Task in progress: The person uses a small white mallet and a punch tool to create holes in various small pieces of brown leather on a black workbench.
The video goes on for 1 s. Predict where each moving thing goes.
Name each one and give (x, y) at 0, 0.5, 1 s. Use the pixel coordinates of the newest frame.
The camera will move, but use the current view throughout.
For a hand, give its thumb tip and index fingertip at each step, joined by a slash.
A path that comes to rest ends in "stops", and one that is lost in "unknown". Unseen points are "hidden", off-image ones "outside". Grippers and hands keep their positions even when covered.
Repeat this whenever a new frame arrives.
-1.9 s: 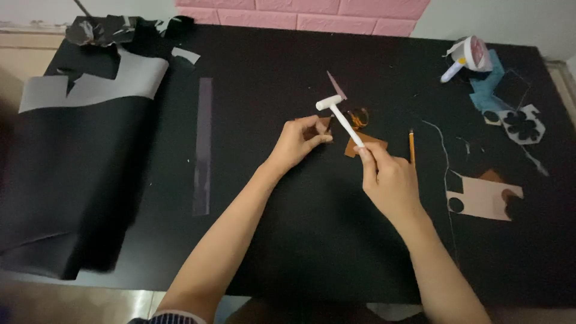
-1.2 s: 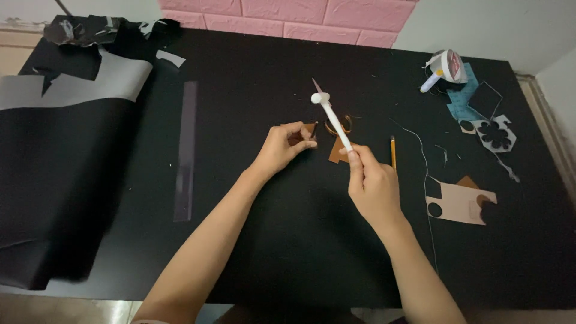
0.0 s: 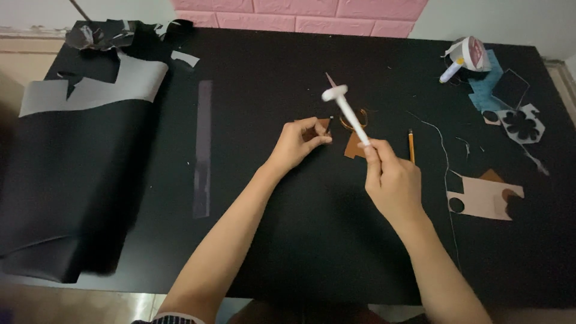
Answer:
small white mallet: (349, 114) (372, 124) (369, 127)
right hand: (366, 150)/(360, 152) (378, 142)/(381, 149) (321, 127)/(322, 124)

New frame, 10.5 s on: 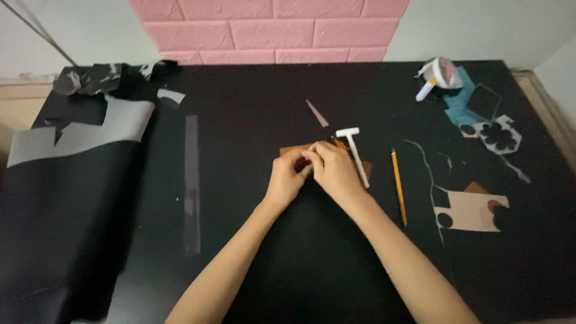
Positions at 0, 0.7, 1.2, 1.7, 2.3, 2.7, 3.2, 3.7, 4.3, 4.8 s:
small white mallet: (356, 156) (356, 142) (337, 135) (326, 146) (366, 145) (362, 154) stops
metal pronged punch tool: hidden (310, 148) (312, 149) (311, 151) (310, 150) (311, 153) (313, 156) (318, 158) (325, 151) (321, 153)
right hand: (305, 151)/(309, 158) (369, 159)/(368, 162) (354, 165)/(351, 161) (342, 175)/(339, 172) (371, 159)/(376, 165) (301, 157)/(305, 148) (302, 150)/(313, 160) (306, 160)/(311, 167) (318, 153)/(317, 161) (311, 157)/(314, 163)

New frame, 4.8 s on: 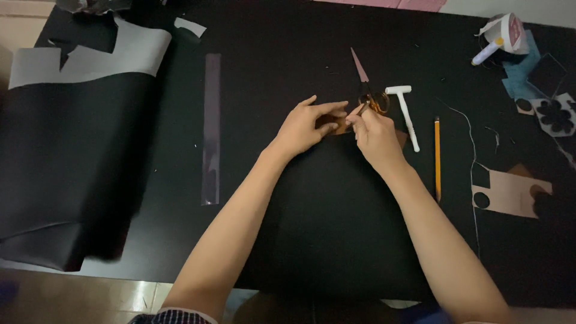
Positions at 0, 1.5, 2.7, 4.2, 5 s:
small white mallet: (408, 117) (408, 117) (421, 98) (373, 108) (393, 88)
metal pronged punch tool: (360, 112) (360, 109) (348, 107) (355, 110) (355, 109)
rectangular brown leather piece: (334, 123) (333, 119) (324, 118) (336, 113) (335, 111)
left hand: (337, 126)/(347, 104) (356, 113)/(365, 99) (356, 123)/(353, 120) (359, 125)/(359, 116) (360, 124)/(359, 116)
right hand: (347, 115)/(349, 123) (348, 112)/(356, 129) (435, 114)/(436, 115) (397, 135)/(391, 136) (406, 128)/(398, 129)

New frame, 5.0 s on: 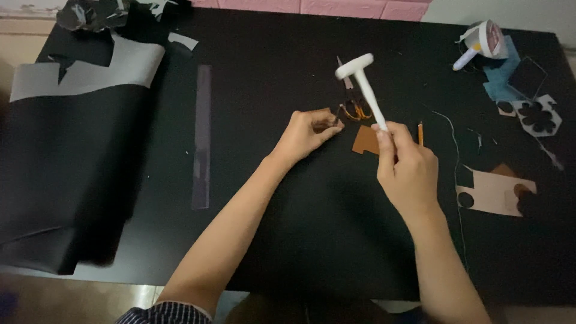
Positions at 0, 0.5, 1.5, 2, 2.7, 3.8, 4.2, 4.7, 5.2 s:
small white mallet: (369, 95) (361, 102) (356, 102) (352, 103) (352, 108) (358, 123) stops
left hand: (343, 129)/(343, 122) (345, 130)/(344, 124) (345, 130)/(343, 119) (344, 130)/(342, 122) (344, 129)/(343, 119) (339, 122)/(335, 114) (334, 126)/(337, 120) (322, 123)/(327, 118) (320, 120)/(323, 111)
right hand: (383, 132)/(376, 133) (374, 139)/(368, 140) (379, 137)/(372, 139) (378, 137)/(374, 139) (373, 140)/(371, 143) (372, 114)/(390, 106) (327, 101)/(334, 118) (325, 100)/(333, 121) (330, 100)/(331, 119)

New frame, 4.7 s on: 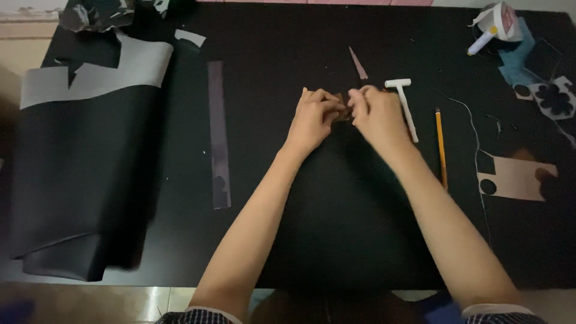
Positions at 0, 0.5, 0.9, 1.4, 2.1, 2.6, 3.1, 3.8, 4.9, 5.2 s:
metal pronged punch tool: (353, 103) (357, 101) (358, 103) (367, 104) (472, 81) (406, 93) (394, 100) (419, 90) (386, 97) (386, 97)
rectangular brown leather piece: (333, 107) (334, 108) (325, 114) (336, 108) (340, 115) (349, 121) (349, 122) (348, 122) (350, 88) (349, 88)
left hand: (338, 115)/(343, 109) (336, 112)/(340, 102) (259, 96)/(254, 66) (342, 121)/(344, 117) (322, 103)/(322, 91) (340, 126)/(347, 115) (340, 125)/(333, 77) (339, 126)/(340, 96) (348, 99)/(343, 86) (347, 98)/(343, 88)
right hand: (345, 91)/(352, 112) (349, 90)/(350, 111) (353, 90)/(350, 110) (359, 96)/(357, 116) (496, 76)/(472, 73) (419, 79)/(392, 99) (404, 87)/(383, 107) (432, 73)/(408, 98) (365, 97)/(364, 97) (367, 99)/(364, 100)

